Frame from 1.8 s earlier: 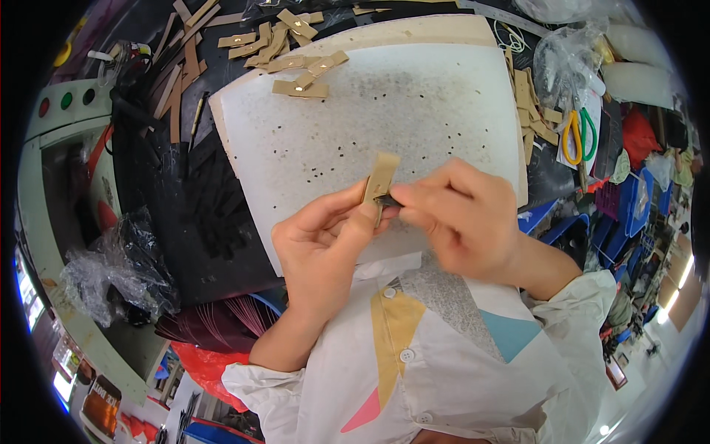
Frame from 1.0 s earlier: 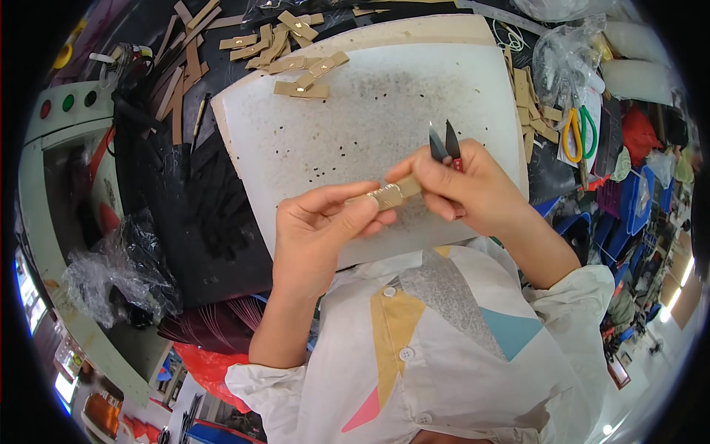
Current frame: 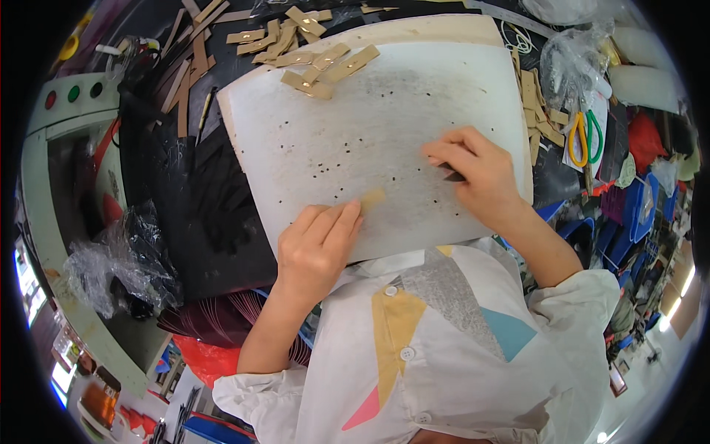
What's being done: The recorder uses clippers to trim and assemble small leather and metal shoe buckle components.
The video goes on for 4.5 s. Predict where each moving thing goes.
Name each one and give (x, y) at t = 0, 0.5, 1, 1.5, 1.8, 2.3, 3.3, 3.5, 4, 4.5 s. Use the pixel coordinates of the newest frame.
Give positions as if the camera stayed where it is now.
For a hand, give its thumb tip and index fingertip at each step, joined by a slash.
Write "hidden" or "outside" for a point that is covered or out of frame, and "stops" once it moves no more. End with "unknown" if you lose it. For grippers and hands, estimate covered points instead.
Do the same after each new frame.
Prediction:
red thread clippers: (456, 175) (451, 217) (454, 207) (451, 202) (452, 179) (457, 192) (447, 177) (452, 186) (439, 176) (460, 168)
tan leather loop strap: (366, 202) (379, 195) (389, 196) (385, 204) (395, 206) (398, 210) (393, 211) (393, 225) (387, 201) (404, 185)
small gold metal buckle: (433, 159) (388, 229) (390, 220) (394, 213) (395, 224) (394, 222) (391, 212) (395, 226) (391, 201) hidden
left hand: (349, 217)/(355, 206) (354, 214)/(360, 185) (360, 228)/(372, 200) (382, 234)/(378, 203) (387, 234)/(377, 215) (384, 226)/(376, 207) (372, 226)/(375, 202) (375, 231)/(381, 210) (370, 211)/(370, 189) (387, 214)/(382, 201)
right hand: (453, 168)/(433, 149) (409, 231)/(398, 212) (413, 222)/(403, 206) (407, 214)/(406, 194) (414, 204)/(407, 188) (414, 221)/(401, 216) (414, 199)/(402, 202) (414, 213)/(408, 217) (406, 182)/(398, 196) (413, 182)/(402, 171)

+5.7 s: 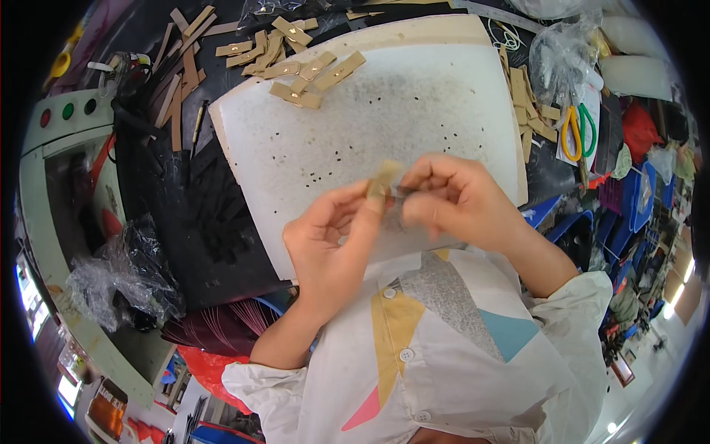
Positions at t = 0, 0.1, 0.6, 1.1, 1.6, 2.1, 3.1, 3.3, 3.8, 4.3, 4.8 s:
red thread clippers: (413, 191) (447, 175) (437, 192) (419, 198) (418, 190) (459, 152) stops
tan leather loop strap: (382, 183) (343, 169) (386, 195) (379, 180) (385, 178) hidden hidden hidden hidden hidden hidden
clear plastic bag: (564, 60) (564, 60) (564, 60) (564, 60) (564, 60) (564, 60) (279, 3) (85, 103) (61, 164) (97, 84) (118, 65)
bunch of tan buckle straps: (286, 60) (286, 60) (286, 60) (286, 60) (286, 60) (286, 60) (286, 60) (286, 60) (286, 60) (286, 60) (249, 61)
short folded tan strap: hidden hidden hidden hidden hidden hidden (147, 222) (151, 230) (157, 240) (250, 154) (455, 56)
left hand: (368, 204)/(367, 185) (355, 184)/(358, 167) (377, 208)/(375, 183) (369, 195)/(376, 175) (371, 195)/(373, 175) (287, 92)/(279, 70) (216, 18)/outside (60, 120)/(49, 117) (59, 188)/(48, 183) (93, 114)/(79, 114) (109, 90)/(96, 88)
right hand: (406, 212)/(406, 197) (408, 195)/(409, 178) (405, 194)/(390, 180) (423, 211)/(407, 180) (419, 197)/(412, 200) (540, 76)/(550, 66) unknown

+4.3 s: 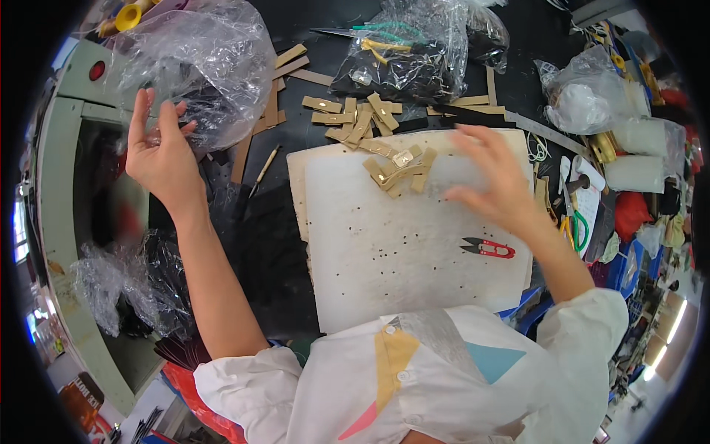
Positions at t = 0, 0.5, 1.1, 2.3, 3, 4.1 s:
clear plastic bag: (200, 75) (227, 70) (281, 35) (271, 53) (273, 27) (273, 27)
bunch of tan buckle straps: (377, 142) (329, 118) (350, 94) (291, 61) (321, 51) (321, 51)
short folded tan strap: (357, 220) (514, 179) stops
large crinkled clear bag: (408, 50) (408, 50) (408, 50) (408, 50) (401, 40) (427, 214)
bunch of black buckle straps: (394, 73) (394, 73) (394, 73) (394, 73) (387, 77) (438, 140)
left hand: (170, 102)/(150, 91) (197, 87)/(179, 73) (274, 86)/(265, 38) (251, 92)/(241, 59) (148, 1)/outside (419, 200)/(433, 167)
right hand: (455, 196)/(458, 137) (312, 138)/(310, 104) (316, 81)/(317, 79) (295, 51)/(288, 25) outside (514, 195)/(495, 179)

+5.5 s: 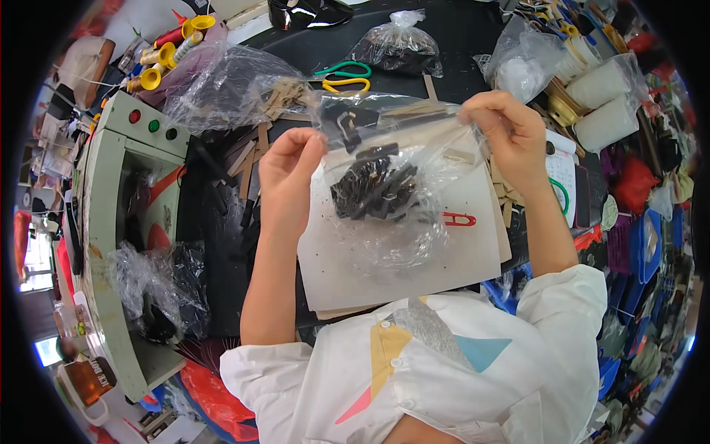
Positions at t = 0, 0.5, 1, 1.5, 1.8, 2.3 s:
red thread clippers: (453, 220) (453, 220) (453, 220) (453, 220) (453, 220) (451, 235)
large crinkled clear bag: (394, 166) (392, 107) (298, 39) (329, 80) (311, 94) (311, 94)
bunch of black buckle straps: (375, 183) (392, 224) (388, 213) stops
black strap with buckle: hidden hidden (377, 171) (384, 164) (385, 158) (326, 181)
left hand: (317, 141)/(322, 140) (212, 142)/(230, 116) (242, 95)/(246, 65) (293, 102)/(291, 88) (368, 162)/(375, 150) (327, 191)/(326, 183)
right hand: (474, 111)/(466, 108) (560, 18)/outside outside (388, 173)/(386, 165) (440, 176)/(439, 166) (465, 246)/(453, 224)

